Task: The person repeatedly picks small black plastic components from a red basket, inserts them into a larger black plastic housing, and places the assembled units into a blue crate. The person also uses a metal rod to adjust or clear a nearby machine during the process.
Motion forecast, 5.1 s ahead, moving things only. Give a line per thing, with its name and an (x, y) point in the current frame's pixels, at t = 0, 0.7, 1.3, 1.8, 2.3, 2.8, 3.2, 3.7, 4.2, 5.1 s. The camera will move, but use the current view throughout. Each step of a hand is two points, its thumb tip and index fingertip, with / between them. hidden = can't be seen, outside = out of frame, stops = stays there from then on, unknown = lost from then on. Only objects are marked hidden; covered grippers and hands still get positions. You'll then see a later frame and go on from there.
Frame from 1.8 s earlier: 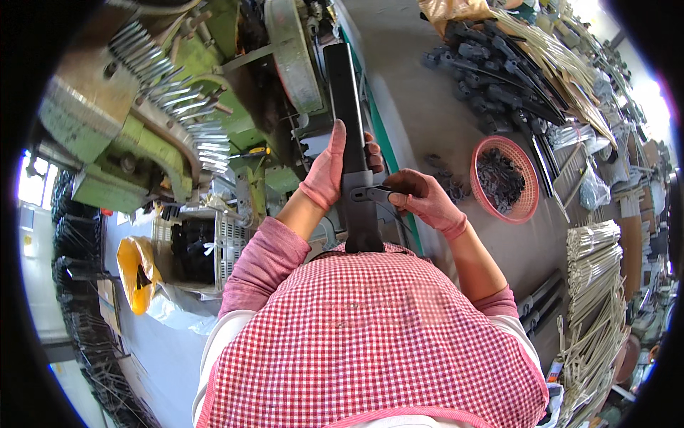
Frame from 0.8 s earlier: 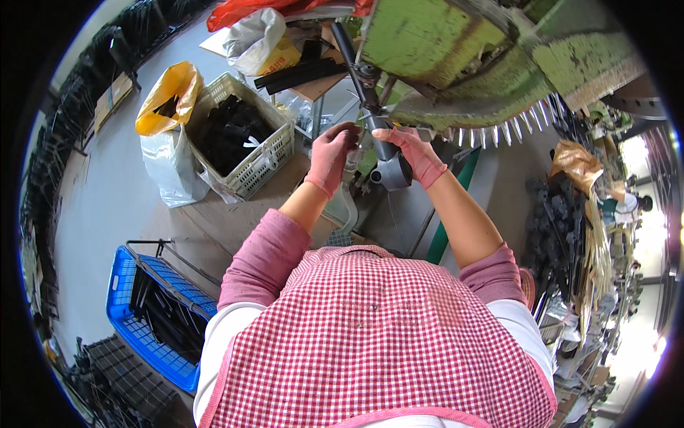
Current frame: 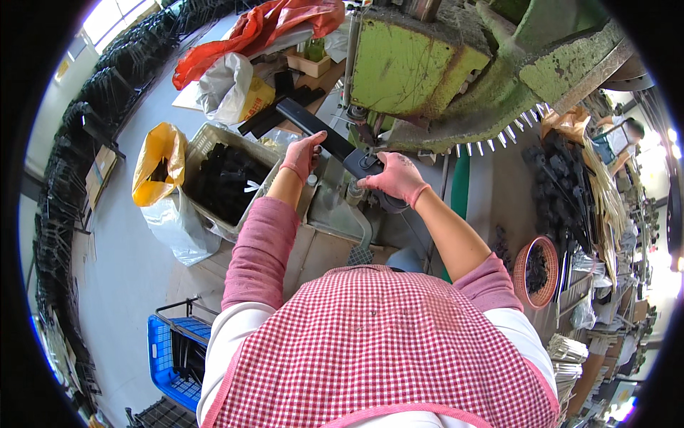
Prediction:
black tube with plastic housing: (340, 150) (322, 145) (518, 188) (529, 182) stops
black tube with plastic housing: (516, 371) (516, 371) (516, 371) (508, 373) (511, 224) (484, 213) (484, 202) (449, 196) (400, 171) (352, 140)
small black plastic clip: hidden hidden hidden hidden hidden (483, 265) (485, 236) (459, 222) hidden hidden
left hand: (323, 130)/(315, 141) (307, 108)/(321, 107) (315, 219)/(310, 225) (384, 252)/(382, 247) (526, 209)/(518, 214) (489, 194)/(489, 209) (487, 185)/(490, 201) (451, 170)/(454, 184) (364, 184)/(361, 173) (355, 130)/(362, 144)
right hand: (362, 185)/(379, 161) (357, 173)/(368, 166) (527, 209)/(534, 210) (490, 371)/(491, 382) (493, 262)/(496, 258) (478, 263)/(483, 262) (491, 248)/(482, 242) (446, 240)/(462, 227) (406, 191)/(404, 186) (364, 172)/(367, 160)

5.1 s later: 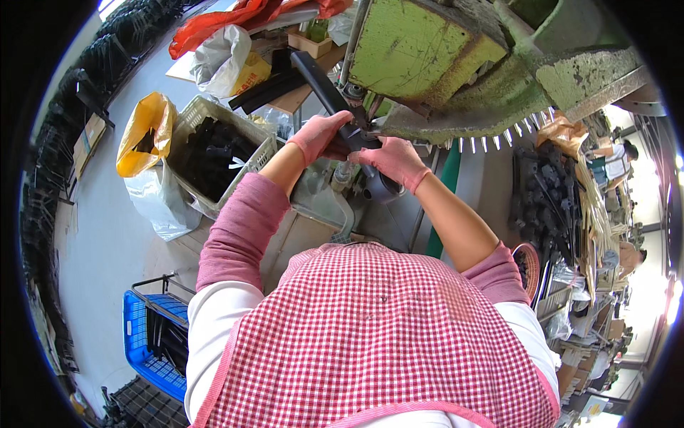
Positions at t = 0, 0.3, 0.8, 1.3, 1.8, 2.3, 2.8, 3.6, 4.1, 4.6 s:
black tube with plastic housing: (344, 123) (333, 128) (331, 131) (324, 124) (506, 222) (540, 229) (540, 229) hidden hidden hidden
black tube with plastic housing: (484, 387) (484, 387) (484, 387) (484, 387) (484, 387) (490, 383) (500, 341) (481, 213) (471, 201) (392, 162)
small black plastic clip: hidden hidden hidden hidden hidden hidden hidden (475, 273) (463, 233) hidden
left hand: (348, 112)/(354, 129) (336, 127)/(338, 136) (319, 113)/(324, 116) (308, 91)/(318, 92) (260, 198)/(256, 205) (327, 234)/(323, 233) (473, 252)/(470, 257) (486, 190)/(483, 208) (473, 170)/(477, 193) (370, 160)/(368, 152)
right hand: (353, 157)/(358, 145) (350, 169)/(368, 154) (349, 172)/(366, 158) (337, 156)/(352, 152) (498, 227)/(497, 230) (480, 379)/(476, 384) (477, 340)/(477, 341) (469, 270)/(469, 267) (476, 233)/(467, 229) (391, 185)/(392, 180)

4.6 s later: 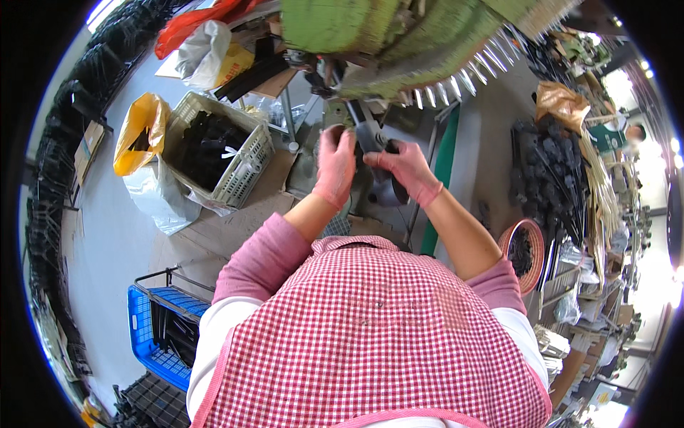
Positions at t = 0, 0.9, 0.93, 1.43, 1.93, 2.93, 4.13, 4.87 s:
black tube with plastic housing: (364, 131) (312, 107) (313, 106) (313, 105) (311, 110) (317, 112) (410, 180) (525, 184)
left hand: (346, 132)/(344, 126) (305, 91)/(296, 106) (305, 91)/(296, 105) (305, 91)/(312, 95) (305, 96)/(310, 101) (313, 96)/(312, 102) (252, 127)/(255, 135) (317, 214)/(315, 216)
right hand: (366, 155)/(369, 152) (326, 143)/(348, 126) (326, 144)/(348, 128) (322, 140)/(337, 124) (326, 146)/(343, 128) (323, 145)/(346, 130) (410, 200)/(424, 204) (493, 350)/(488, 357)

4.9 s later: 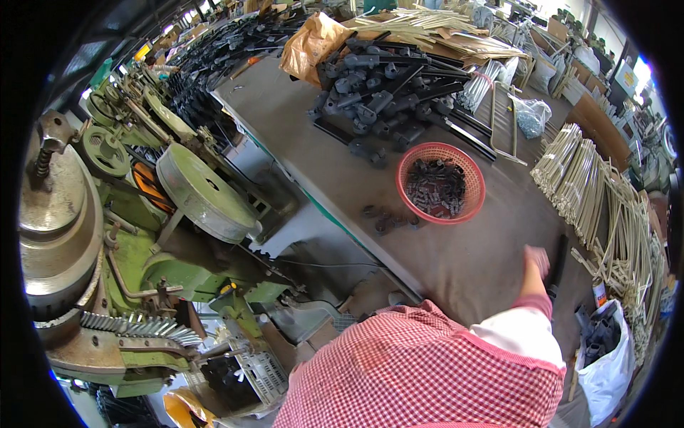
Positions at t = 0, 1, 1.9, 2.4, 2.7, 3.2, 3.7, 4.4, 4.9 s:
black tube with plastic housing: (556, 273) (324, 254) (296, 282) (269, 303) (249, 322) (199, 345) (198, 344) (207, 347) (206, 349)
small black plastic clip: hidden hidden (349, 279) (307, 311) (268, 322) hidden hidden hidden hidden
left hand: (307, 357)/(308, 359) (310, 213)/(321, 217) (294, 268)/(295, 269) (264, 292)/(265, 292) (231, 311)/(234, 315) (216, 355)/(214, 346) (192, 339)/(210, 344) (202, 339)/(209, 344) (202, 343)/(208, 346)
right hand: (526, 252)/(532, 256) (398, 242)/(404, 224) (363, 279)/(350, 273) (305, 306)/(307, 304) (278, 344)/(274, 316) (213, 349)/(218, 342) (212, 352)/(218, 345) (236, 360)/(232, 340) (237, 361)/(231, 338)

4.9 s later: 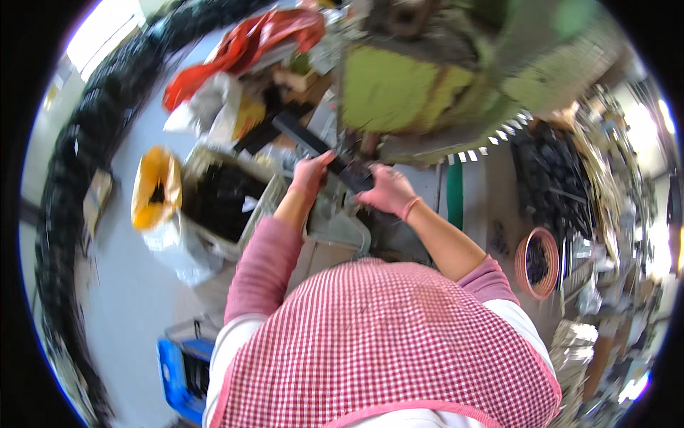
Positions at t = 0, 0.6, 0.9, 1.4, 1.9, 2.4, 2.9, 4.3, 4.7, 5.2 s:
black tube with plastic housing: (329, 158) (431, 199) (458, 210) (546, 211) hidden hidden hidden hidden hidden hidden
screwdriver with black and yellow handle: (374, 144) (374, 144) (374, 144) (374, 144) (374, 144) (364, 151) (509, 167) (546, 144) stops
left hand: (329, 151)/(327, 159) (373, 219)/(378, 233) (455, 176)/(455, 181) (472, 217)/(470, 222) (361, 268)/(369, 274) (361, 262)/(366, 262) (490, 197)/(496, 178) (530, 171)/(533, 143) (534, 168)/(535, 134) (540, 162)/(538, 127)
right hand: (356, 200)/(368, 180) (422, 224)/(430, 232) (461, 262)/(467, 258) (539, 214)/(531, 212) (417, 179)/(416, 165) (373, 168)/(367, 158) (495, 218)/(476, 208) (516, 204)/(502, 178) (522, 207)/(500, 186) (522, 203)/(491, 176)

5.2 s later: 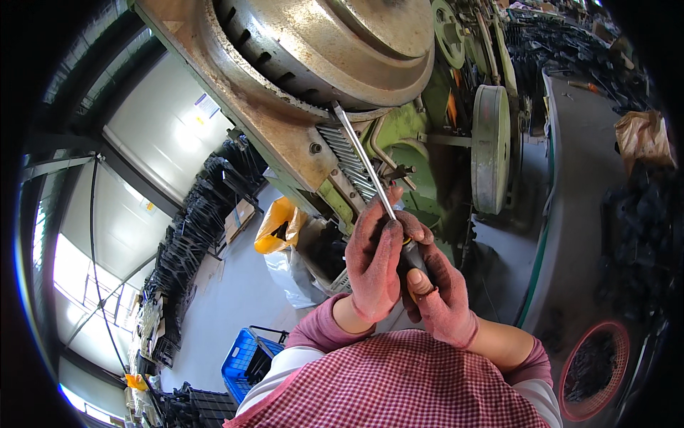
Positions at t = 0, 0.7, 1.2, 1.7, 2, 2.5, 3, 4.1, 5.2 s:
screwdriver with black and yellow handle: (385, 201) (371, 197) (381, 208) (395, 198) (469, 231) (438, 278) (385, 206) (305, 198) (455, 268)
left hand: (391, 228)/(395, 187) (405, 243)/(421, 209) (404, 230)/(415, 188) (415, 202)/(428, 187) (473, 257)/(489, 244) (429, 279)/(439, 270) (414, 223)/(440, 211) (369, 231)/(403, 226) (467, 252)/(472, 260)
right hand: (411, 277)/(401, 247) (405, 293)/(416, 237) (411, 292)/(414, 227) (417, 266)/(422, 221) (460, 296)/(461, 267) (454, 304)/(460, 295) (448, 307)/(458, 255) (378, 335)/(421, 284) (458, 302)/(458, 305)

